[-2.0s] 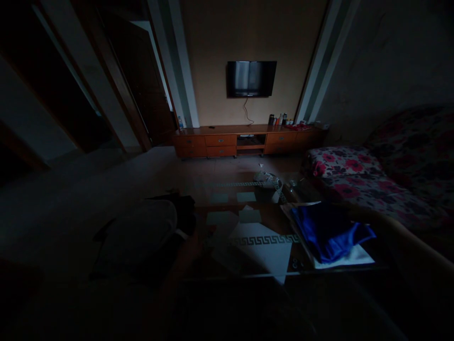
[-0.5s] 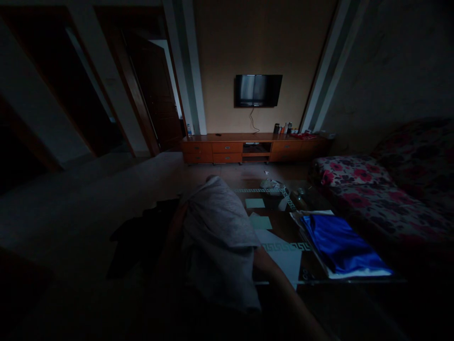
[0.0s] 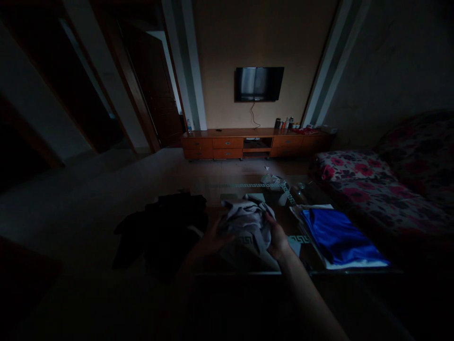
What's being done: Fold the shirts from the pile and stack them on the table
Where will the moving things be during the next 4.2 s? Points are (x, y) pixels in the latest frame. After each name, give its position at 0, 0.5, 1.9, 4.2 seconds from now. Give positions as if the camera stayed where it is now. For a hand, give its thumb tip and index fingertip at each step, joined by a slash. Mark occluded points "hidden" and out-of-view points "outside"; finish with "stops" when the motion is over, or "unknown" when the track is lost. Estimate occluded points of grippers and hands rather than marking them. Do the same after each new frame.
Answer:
grey T-shirt: (246, 232) (245, 233) (251, 248) (248, 234)
left hand: (233, 235)/(227, 216) (222, 229)/(217, 209) (238, 255)/(235, 262) (137, 178)/(143, 176)
right hand: (262, 212)/(250, 216) (258, 219)/(257, 218) (258, 218)/(254, 214) (400, 149)/(375, 137)

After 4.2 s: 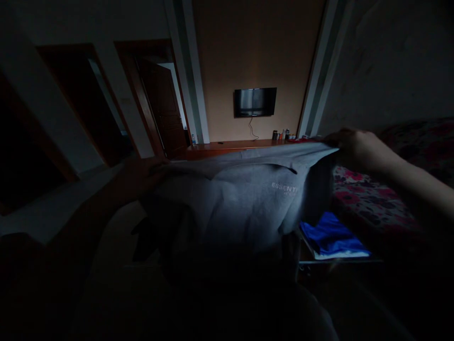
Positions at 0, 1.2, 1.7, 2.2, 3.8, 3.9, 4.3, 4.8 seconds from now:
grey T-shirt: (238, 208) (240, 237) (245, 228) (248, 224) hidden (242, 228) (245, 230) (246, 232)
left hand: (171, 176)/(171, 176) (160, 200)/(166, 201) unknown
right hand: (333, 154)/(321, 147) (336, 185)/(345, 194) unknown

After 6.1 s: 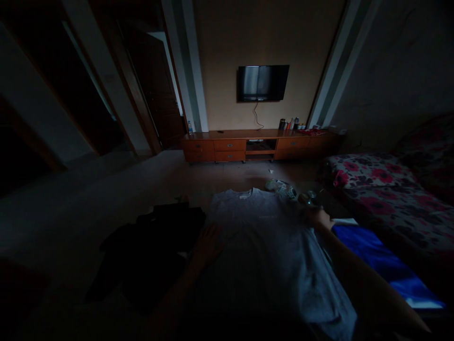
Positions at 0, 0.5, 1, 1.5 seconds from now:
left hand: (223, 244)/(221, 227) (222, 243)/(221, 228) (228, 235)/(223, 225) (224, 214)/(222, 208)

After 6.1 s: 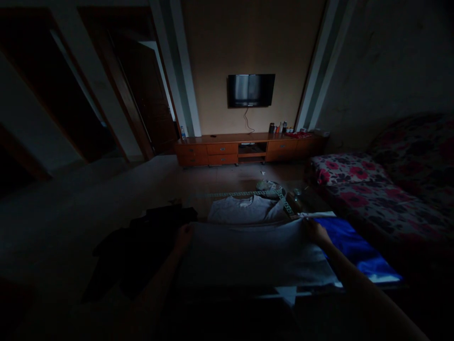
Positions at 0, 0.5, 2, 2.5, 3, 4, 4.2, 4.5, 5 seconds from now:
right hand: (305, 221)/(304, 225) (277, 241)/(271, 234) (277, 197)/(275, 195) (306, 252)/(295, 245) (274, 245)/(272, 227) (246, 244)/(246, 227) (255, 238)/(254, 224) (274, 233)/(279, 221) (262, 246)/(265, 230)

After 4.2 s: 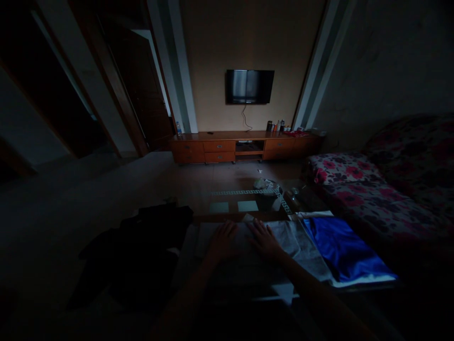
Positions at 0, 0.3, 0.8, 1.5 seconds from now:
left hand: (240, 249)/(235, 225) (222, 240)/(214, 222) (212, 247)/(206, 232) (214, 257)/(206, 240)
right hand: (252, 238)/(252, 224) (272, 233)/(277, 220) (260, 246)/(263, 230) (283, 249)/(290, 233)

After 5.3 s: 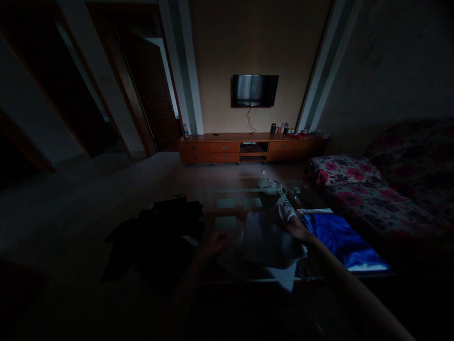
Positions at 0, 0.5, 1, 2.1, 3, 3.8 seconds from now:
grey T-shirt: (272, 239) (256, 242) (357, 218) (341, 238) (366, 252) (366, 252)
black garment: (166, 237) (166, 237) (166, 237) (166, 237) (212, 233) (267, 237)
left hand: (231, 238)/(227, 236) (228, 228)/(230, 226) (230, 233)/(230, 235) (214, 225)/(212, 221) (178, 168)/(183, 167) (242, 248)/(242, 213)
right hand: (276, 222)/(275, 217) (266, 220)/(266, 219) (337, 186)/(341, 184) (303, 229)/(304, 224) (245, 241)/(242, 231) (270, 203)/(271, 201)

